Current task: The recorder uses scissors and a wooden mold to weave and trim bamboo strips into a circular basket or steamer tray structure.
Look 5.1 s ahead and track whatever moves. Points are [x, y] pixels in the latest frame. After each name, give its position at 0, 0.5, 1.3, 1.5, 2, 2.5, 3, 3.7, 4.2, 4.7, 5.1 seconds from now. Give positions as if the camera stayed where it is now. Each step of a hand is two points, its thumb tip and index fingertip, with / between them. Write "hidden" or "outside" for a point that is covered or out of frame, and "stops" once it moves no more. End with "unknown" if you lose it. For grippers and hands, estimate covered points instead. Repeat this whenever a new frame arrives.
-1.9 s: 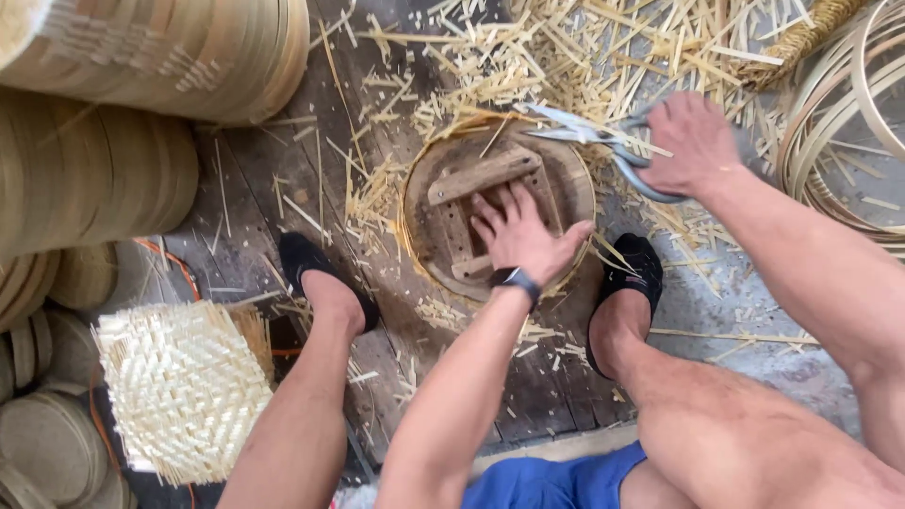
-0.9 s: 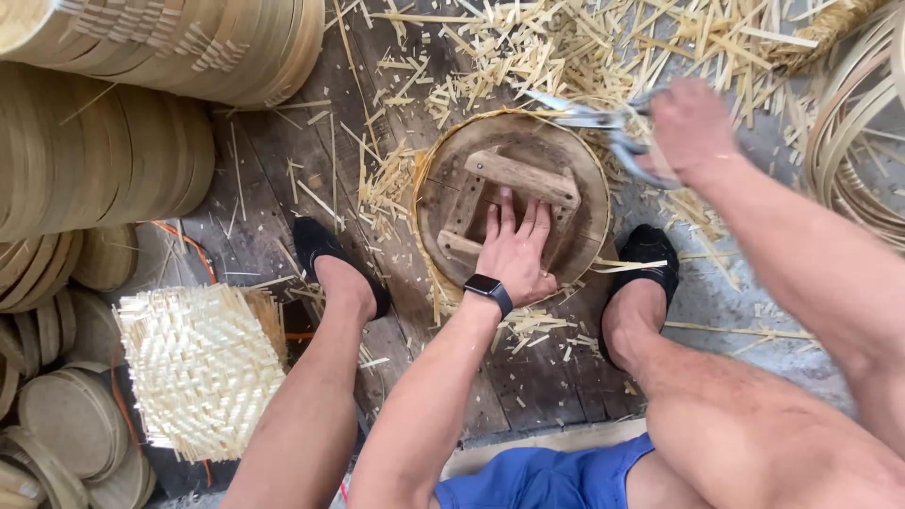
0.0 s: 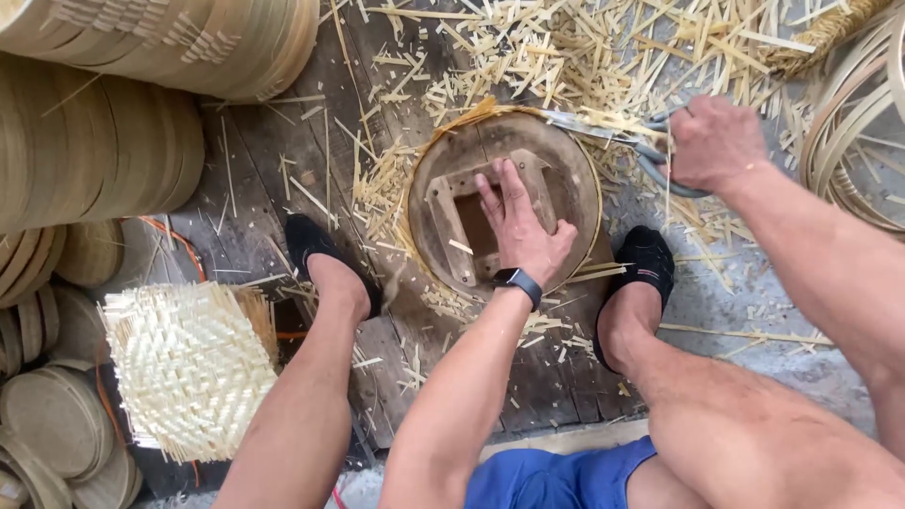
large metal scissors: [626, 134] [624, 128] [627, 131] [584, 127] [583, 121] [583, 121] [583, 123] [696, 107] stops
round wooden mold: [503, 205] [504, 204] [505, 202] [503, 207] [508, 205] [509, 207] [509, 209] [518, 216] [518, 216] [518, 216] [506, 219]
left hand: [562, 222]/[501, 158] [553, 249]/[526, 165] [539, 242]/[514, 187] [570, 207]/[494, 170] [563, 241]/[513, 173] [538, 269]/[527, 190] [508, 272]/[535, 209] [533, 112]/[529, 96] [563, 125]/[549, 127] [525, 93]/[509, 113] [438, 166]/[430, 164]
right hand: [663, 145]/[686, 135] [639, 142]/[677, 123] [654, 140]/[686, 129] [621, 133]/[654, 109] [609, 141]/[662, 120] [608, 139]/[646, 109] [622, 155]/[653, 103] [618, 165]/[646, 141] [595, 196]/[598, 196] [596, 207]/[605, 208] [588, 229]/[596, 222]

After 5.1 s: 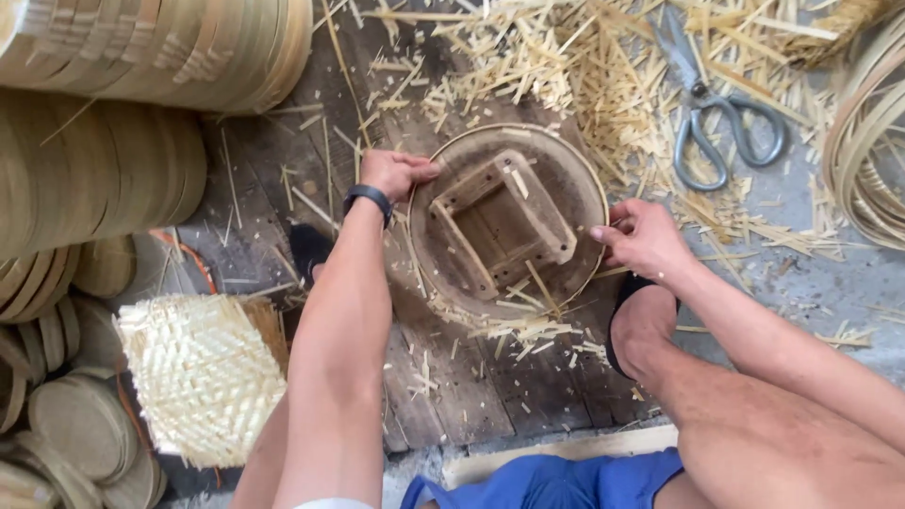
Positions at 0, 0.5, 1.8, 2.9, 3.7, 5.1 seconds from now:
round wooden mold: [508, 222] [509, 224] [514, 154] [617, 189] hidden [542, 192]
round woven bamboo tray: [508, 222] [509, 224] [470, 145] [465, 172] [515, 171] outside
left hand: [437, 168]/[429, 166] [424, 251]/[424, 256] [459, 257]/[425, 236] [317, 172]/[356, 181] [633, 257]/[616, 206] [228, 180]/[236, 150]
right hand: [594, 231]/[603, 223] [599, 237]/[604, 226] [498, 179]/[495, 145] [694, 178]/[632, 177] [653, 226]/[644, 224] [653, 229]/[649, 227]

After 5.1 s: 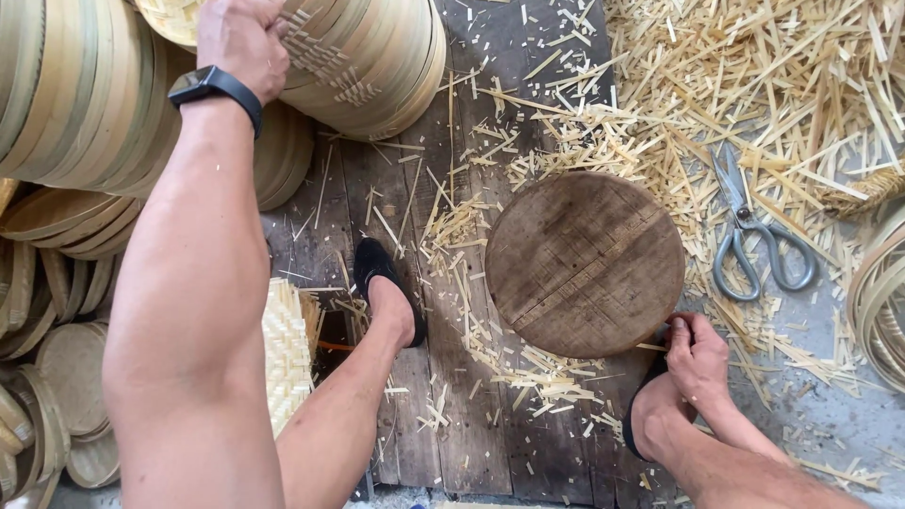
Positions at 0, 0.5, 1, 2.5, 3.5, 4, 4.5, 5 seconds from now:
round wooden mold: [584, 264] [588, 255] [573, 248] hidden hidden hidden hidden hidden
round woven bamboo tray: [191, 14] hidden hidden hidden hidden [233, 5] stops
square woven bamboo mat: [286, 346] [286, 346] [183, 359] [563, 248] [557, 246] [550, 254] stops
thin bamboo hoop: hidden hidden hidden hidden hidden outside [842, 220] [574, 290]
left hand: [350, 171]/[364, 151] [290, 256]/[297, 234] [251, 306]/[259, 270] [466, 266]/[466, 258] [466, 262]/[457, 253] [464, 273]/[449, 259] [484, 221]/[492, 179] [401, 238]/[424, 256]
right hand: [678, 321]/[672, 318] [681, 303]/[660, 318] [626, 315]/[614, 333] [630, 286]/[651, 250] [558, 311]/[550, 264] outside outside [751, 228]/[730, 242]

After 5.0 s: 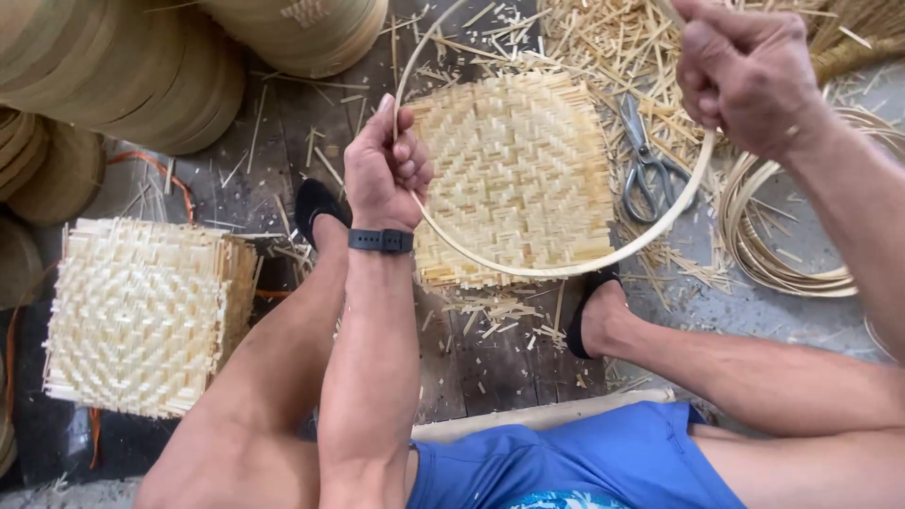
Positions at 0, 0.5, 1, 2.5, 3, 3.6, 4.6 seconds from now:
thin bamboo hoop: [554, 120] [535, 102] [512, 135] [503, 162] [500, 177] [513, 185] [497, 192]
left hand: [382, 99]/[407, 117] [376, 127]/[401, 140] [388, 145]/[394, 139] [419, 189]/[411, 188] [475, 101]/[465, 79] [491, 76]/[491, 74] [492, 79]/[477, 100]
right hand: [694, 23]/[675, 51] [686, 40]/[665, 14] [616, 105]/[612, 77] [585, 142]/[594, 134] [519, 205]/[523, 152] [495, 152]/[488, 125] [561, 96]/[564, 134]

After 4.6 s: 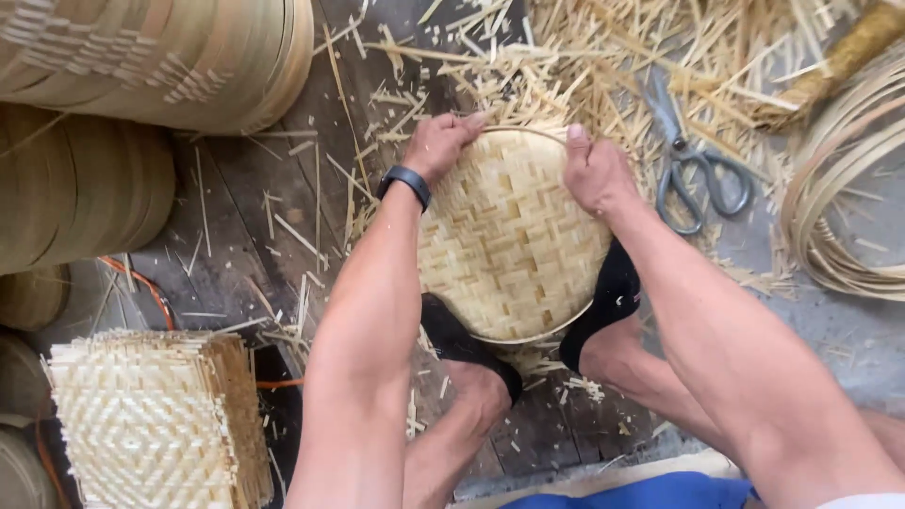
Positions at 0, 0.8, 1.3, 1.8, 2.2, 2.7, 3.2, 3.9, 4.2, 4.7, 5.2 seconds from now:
large metal scissors: [682, 153] [682, 153] [682, 153] [682, 153] [682, 153] [682, 153] [657, 150] [651, 221] [624, 200] [632, 188] [601, 176]
round wooden mold: hidden hidden hidden hidden hidden [498, 232] [519, 240] [507, 243] stops
square woven bamboo mat: [506, 233] [511, 250] [514, 240] [475, 167] [490, 227] [514, 254] [519, 237] [507, 243] stops
thin bamboo hoop: [509, 235] [515, 245] [517, 237] [475, 170] [488, 228] [506, 250] hidden hidden hidden hidden hidden
left hand: [481, 120]/[469, 143] [393, 183]/[398, 193] [398, 183]/[424, 217] [346, 199]/[346, 211] [381, 234]/[404, 233] [334, 252]/[379, 223] [473, 207]/[407, 215] [570, 239]/[526, 192] [567, 245]/[530, 195] [560, 272]/[558, 206] [545, 290]/[568, 228]
right hand: [571, 129]/[581, 164] [420, 154]/[475, 164] [425, 157]/[465, 128] [817, 112]/[834, 90] [607, 226]/[617, 200] [705, 162]/[629, 166] [667, 201]/[702, 173] [642, 248]/[666, 209] [637, 223]/[664, 213] [643, 201]/[676, 195] [615, 193]/[654, 171]

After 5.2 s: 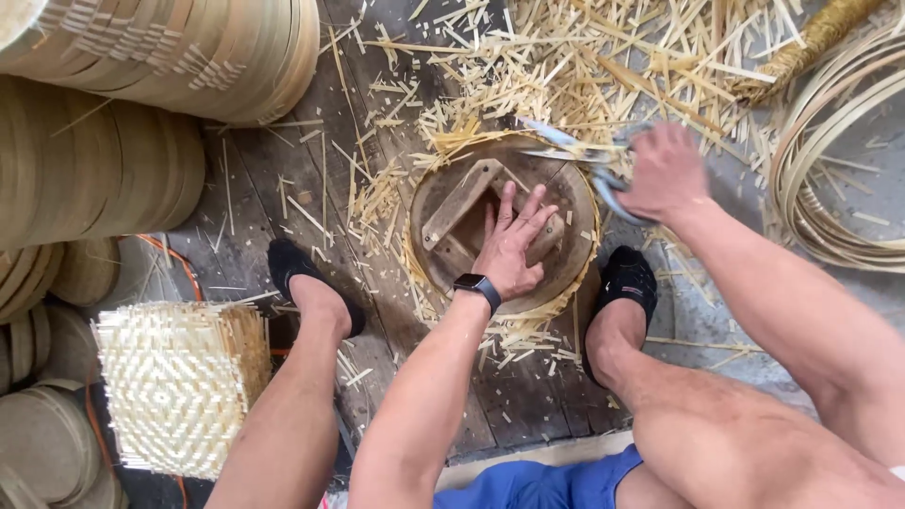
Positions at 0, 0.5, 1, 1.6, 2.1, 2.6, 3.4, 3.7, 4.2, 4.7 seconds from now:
large metal scissors: [594, 156] [585, 148] [575, 148] [601, 152] [594, 155] [600, 162] [554, 150] [597, 163] [601, 160] [593, 147]
left hand: [536, 268]/[555, 206] [568, 243]/[523, 191] [556, 277]/[557, 261] [518, 293]/[524, 284] [552, 225]/[480, 175] [549, 260]/[512, 182] [530, 285]/[545, 216] [570, 255]/[507, 205] [579, 242]/[505, 201] [567, 274]/[520, 207]
right hand: [607, 172]/[648, 149] [601, 174]/[637, 133] [608, 165]/[636, 133] [621, 168]/[661, 158] [621, 169]/[647, 156] [626, 172]/[651, 159] [593, 165]/[621, 138] [624, 188]/[650, 166] [620, 177]/[652, 154] [618, 162]/[653, 142]

